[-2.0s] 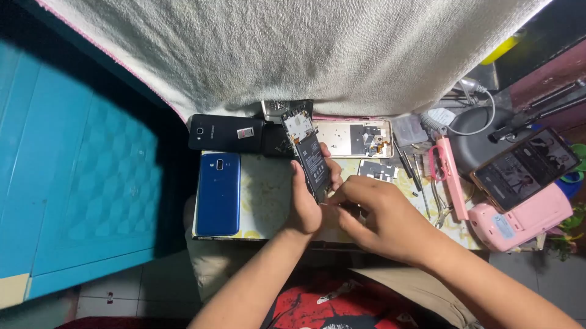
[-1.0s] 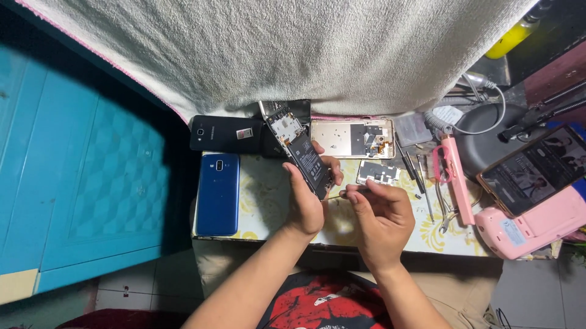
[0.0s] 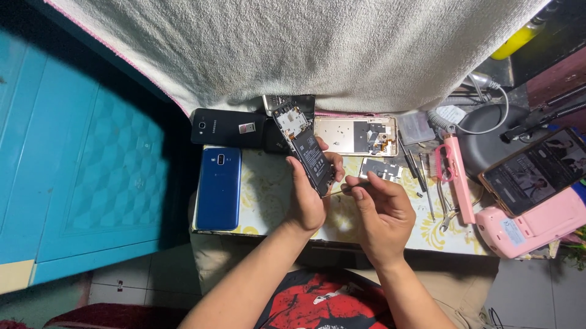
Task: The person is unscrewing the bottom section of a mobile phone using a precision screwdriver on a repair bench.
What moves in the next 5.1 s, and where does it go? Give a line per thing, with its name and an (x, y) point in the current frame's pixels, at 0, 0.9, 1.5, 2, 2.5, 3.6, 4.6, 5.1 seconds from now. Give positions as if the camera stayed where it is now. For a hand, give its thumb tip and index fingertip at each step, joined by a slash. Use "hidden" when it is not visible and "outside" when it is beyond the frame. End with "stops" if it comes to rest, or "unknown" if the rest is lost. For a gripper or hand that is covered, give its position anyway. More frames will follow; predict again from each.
opened phone with exposed battery: (305, 149) (306, 149) (309, 149) (315, 146) (318, 146) (314, 145) stops
left hand: (282, 159)/(324, 148) (286, 159)/(327, 149) (291, 160)/(331, 151) (292, 155)/(333, 145) stops
right hand: (357, 193)/(368, 176) (356, 194)/(366, 176) (364, 201)/(369, 181) (362, 192)/(366, 173) (366, 187)/(371, 166) (366, 188)/(372, 164) (366, 187)/(374, 170) (365, 187)/(374, 172)

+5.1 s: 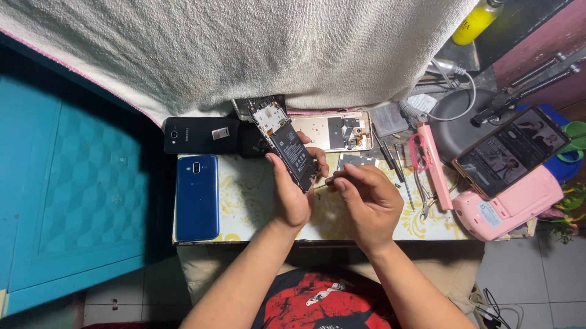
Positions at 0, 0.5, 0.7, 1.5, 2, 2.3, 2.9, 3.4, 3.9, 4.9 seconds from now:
opened phone with exposed battery: (285, 145) (285, 145) (285, 145) (282, 145) (282, 145) (281, 145) (282, 146) (243, 162) (230, 165) (288, 150)
precision screwdriver: (331, 182) (331, 182) (331, 182) (333, 185) (332, 182) (340, 183) (318, 192) hidden hidden (358, 176)
left hand: (265, 157)/(307, 141) (265, 156)/(307, 141) (264, 157)/(304, 141) (263, 156)/(304, 141) (261, 157)/(302, 140) (261, 158)/(302, 140) (261, 159)/(301, 140) (230, 185)/(253, 141) (216, 193)/(238, 148) (254, 169)/(302, 140)
right hand: (340, 183)/(347, 167) (342, 180)/(348, 165) (341, 180)/(348, 162) (346, 185)/(340, 168) (342, 184)/(348, 168) (353, 180)/(349, 179) (310, 191)/(309, 191) (335, 148)/(334, 146) (309, 137)/(310, 134) (357, 177)/(381, 178)

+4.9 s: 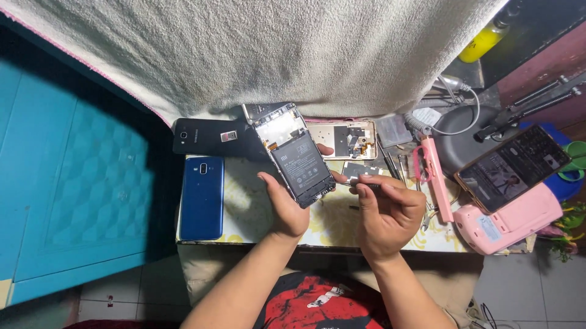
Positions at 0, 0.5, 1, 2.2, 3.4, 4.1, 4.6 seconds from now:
opened phone with exposed battery: (295, 156) (295, 156) (295, 158) (295, 153) (291, 151) (286, 152) (281, 154)
precision screwdriver: (363, 185) (355, 185) (342, 188) (321, 183) (319, 184) (335, 174) (347, 166)
left hand: (261, 173)/(309, 147) (260, 175)/(310, 147) (269, 169)/(315, 151) (274, 164)/(311, 151) (269, 157)/(314, 148) (266, 164)/(303, 146) (258, 161)/(295, 139)
right hand: (361, 186)/(385, 188) (354, 186)/(375, 188) (345, 187)/(356, 187) (326, 186)/(331, 185) (318, 169)/(318, 183) (328, 182)/(328, 167) (336, 174)/(345, 156)

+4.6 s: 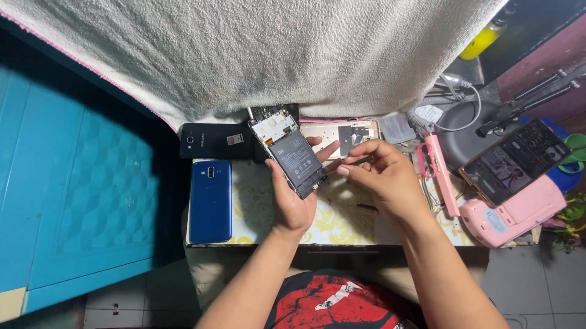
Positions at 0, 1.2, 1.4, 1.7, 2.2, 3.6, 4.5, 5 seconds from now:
precision screwdriver: (353, 164) (338, 164) (338, 166) (337, 164) (338, 166) stops
left hand: (266, 160)/(301, 138) (270, 163)/(302, 141) (274, 163)/(306, 141) stops

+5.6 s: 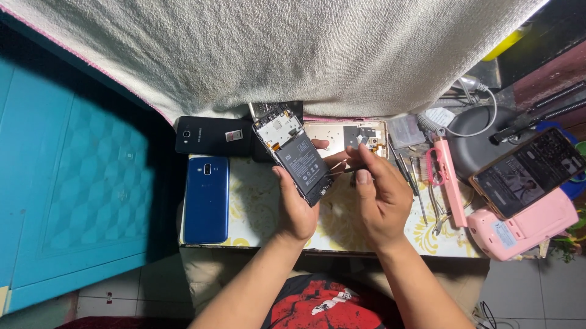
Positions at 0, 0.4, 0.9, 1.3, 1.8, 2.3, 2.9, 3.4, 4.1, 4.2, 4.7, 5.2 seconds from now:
precision screwdriver: (349, 170) (347, 170) (348, 170) (349, 174) (351, 172) (354, 170) (359, 174) (357, 175) (358, 174) (362, 178) (336, 182) hidden
left hand: (272, 171)/(309, 148) (271, 171)/(310, 145) (270, 171)/(310, 143) (272, 170)/(310, 142) (271, 171)/(308, 142) (277, 173)/(316, 144) (285, 174)/(316, 143) (279, 173)/(312, 145) (276, 172)/(311, 144) (276, 173)/(311, 144) (273, 178)/(311, 144) (275, 182)/(321, 147)
right hand: (364, 170)/(361, 147) (360, 170)/(367, 149) (360, 170)/(368, 148) (357, 172)/(363, 154) (356, 173)/(362, 154) (363, 173)/(365, 155) (363, 174)/(366, 162) (361, 173)/(368, 162) (364, 171)/(373, 159) (369, 170)/(371, 163) (332, 181)/(330, 176) (326, 184)/(336, 177)

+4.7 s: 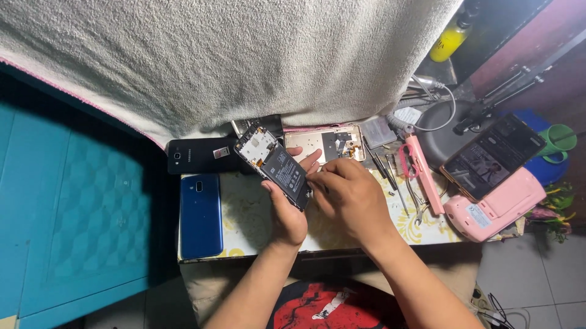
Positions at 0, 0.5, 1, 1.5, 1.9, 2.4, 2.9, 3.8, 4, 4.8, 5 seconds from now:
opened phone with exposed battery: (274, 167) (276, 169) (268, 157) (267, 145) (271, 146) (267, 141) (259, 145) (268, 147) (265, 142) (253, 139) (254, 139)
left hand: (258, 185)/(290, 151) (259, 188)/(299, 153) (263, 171)/(294, 138) (258, 156)/(283, 131) (261, 156)/(294, 127) (261, 154)/(275, 126) (245, 160)/(275, 131) (253, 165)/(292, 132) (252, 157)/(289, 127) (238, 156)/(271, 122) (240, 156)/(274, 122)
right hand: (313, 183)/(311, 178) (309, 187)/(317, 179) (307, 164)/(313, 158) (304, 166)/(304, 159) (299, 168)/(308, 161) (301, 157)/(310, 154) (339, 158)/(325, 159) (297, 169)/(306, 166) (297, 162)/(304, 160) (297, 164)/(289, 154) (297, 163)/(291, 158)

